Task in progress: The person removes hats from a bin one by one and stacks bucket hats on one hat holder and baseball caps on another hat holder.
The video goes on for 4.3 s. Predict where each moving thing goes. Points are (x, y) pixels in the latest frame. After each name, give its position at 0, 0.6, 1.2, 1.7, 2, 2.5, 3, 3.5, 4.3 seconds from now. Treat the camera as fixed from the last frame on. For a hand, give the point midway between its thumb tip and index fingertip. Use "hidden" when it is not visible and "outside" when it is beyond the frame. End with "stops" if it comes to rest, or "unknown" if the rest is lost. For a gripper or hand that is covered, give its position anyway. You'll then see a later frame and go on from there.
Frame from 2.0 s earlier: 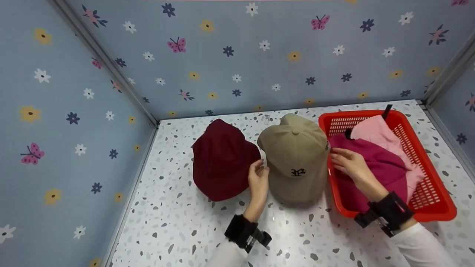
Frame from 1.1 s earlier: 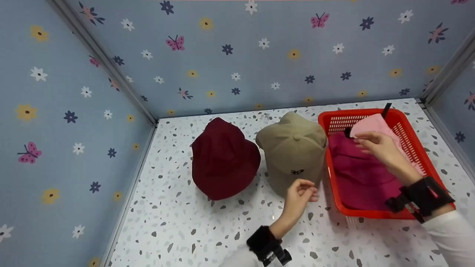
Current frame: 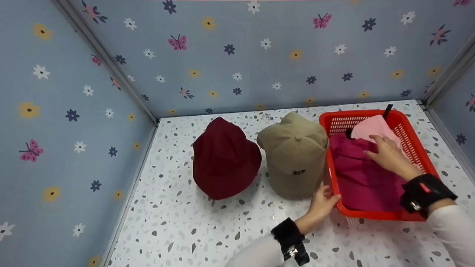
magenta baseball cap: (369, 173) (367, 171) (366, 171) (367, 165) (369, 159) (372, 151) (372, 147) (363, 150) (344, 152)
left hand: (330, 187) (334, 190) (334, 190) (333, 190) (333, 189) (328, 187) (323, 183) (318, 174) (304, 173)
right hand: (361, 141) (360, 158) (365, 155) (372, 150) (376, 144) (385, 137) (391, 133) (384, 141) (367, 143)

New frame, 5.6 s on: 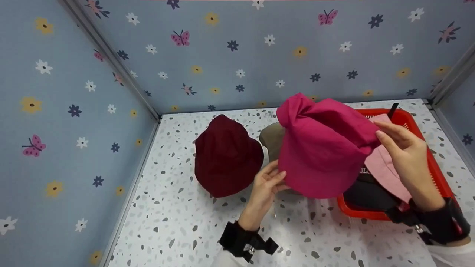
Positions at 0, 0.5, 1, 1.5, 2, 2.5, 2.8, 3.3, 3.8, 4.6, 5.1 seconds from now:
magenta baseball cap: (325, 146) (311, 139) (305, 134) (309, 138) (311, 133) (312, 121) (311, 117) (306, 126) (302, 136) (301, 143) (301, 148)
left hand: (280, 164) (268, 158) (265, 156) (256, 135) (251, 108) (257, 93) (260, 90) (260, 102) (259, 115) (263, 128) (263, 133)
right hand: (371, 126) (352, 137) (327, 150) (333, 153) (337, 148) (336, 138) (333, 134) (330, 140) (328, 147) (326, 160) (325, 167)

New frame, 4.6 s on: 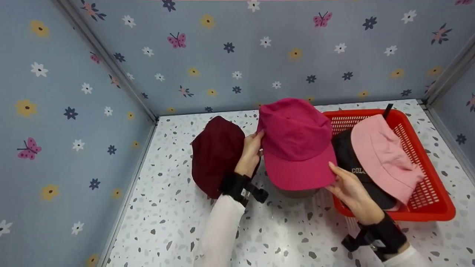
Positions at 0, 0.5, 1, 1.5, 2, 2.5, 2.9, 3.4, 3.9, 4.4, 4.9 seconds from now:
magenta baseball cap: (297, 144) (297, 148) (296, 150) (295, 150) (295, 150) (296, 154) stops
left hand: (259, 130) (260, 134) (260, 135) (260, 135) (258, 133) (257, 141) (259, 142) (259, 148) (260, 152) stops

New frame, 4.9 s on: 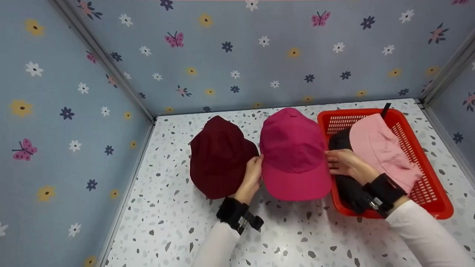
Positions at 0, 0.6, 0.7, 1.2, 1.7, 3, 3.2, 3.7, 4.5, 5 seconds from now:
light pink bucket hat: (383, 152) (383, 152) (383, 152) (383, 152) (383, 152) (380, 154) (380, 155) (380, 155) (377, 150) (373, 141)
left hand: (259, 155) (256, 170) (256, 177) (284, 201) (320, 205) (332, 200) stops
right hand: (318, 150) (333, 145) (337, 143) (355, 134) (369, 129) (379, 141) (378, 142) (380, 138) (374, 129) (374, 122)

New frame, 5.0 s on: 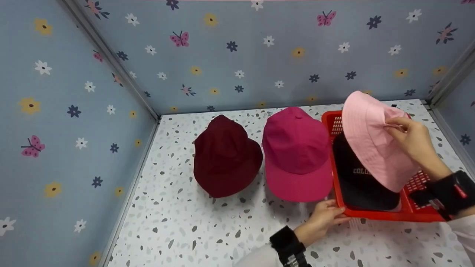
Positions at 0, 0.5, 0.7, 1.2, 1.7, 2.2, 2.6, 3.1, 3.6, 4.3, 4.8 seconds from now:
light pink bucket hat: (378, 141) (372, 142) (371, 140) (369, 139) (364, 146) (345, 152) (332, 155) (322, 155) (319, 163) (297, 156) (278, 154)
left hand: (336, 201) (334, 203) (332, 205) (331, 204) (311, 177) (298, 159) (286, 157) (276, 152) (268, 151) (249, 149) (229, 151)
right hand: (379, 122) (374, 121) (376, 121) (384, 123) (389, 128) (377, 134) (368, 137) (353, 139) (356, 143) (330, 148) (315, 142)

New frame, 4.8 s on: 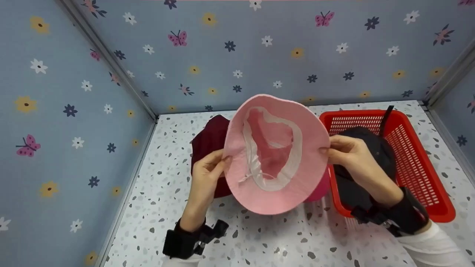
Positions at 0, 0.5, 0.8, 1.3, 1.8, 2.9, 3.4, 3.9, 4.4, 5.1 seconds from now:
light pink bucket hat: (275, 154) (245, 134) (235, 121) (224, 109) (218, 113) (216, 137) (217, 142) (217, 145) (218, 149) (220, 150)
left hand: (226, 152) (201, 146) (191, 142) (178, 128) (167, 129) (175, 143) (179, 151) (184, 152) (184, 159) (188, 163)
right hand: (312, 142) (290, 128) (283, 113) (276, 96) (265, 100) (252, 129) (246, 143) (244, 147) (243, 152) (241, 157)

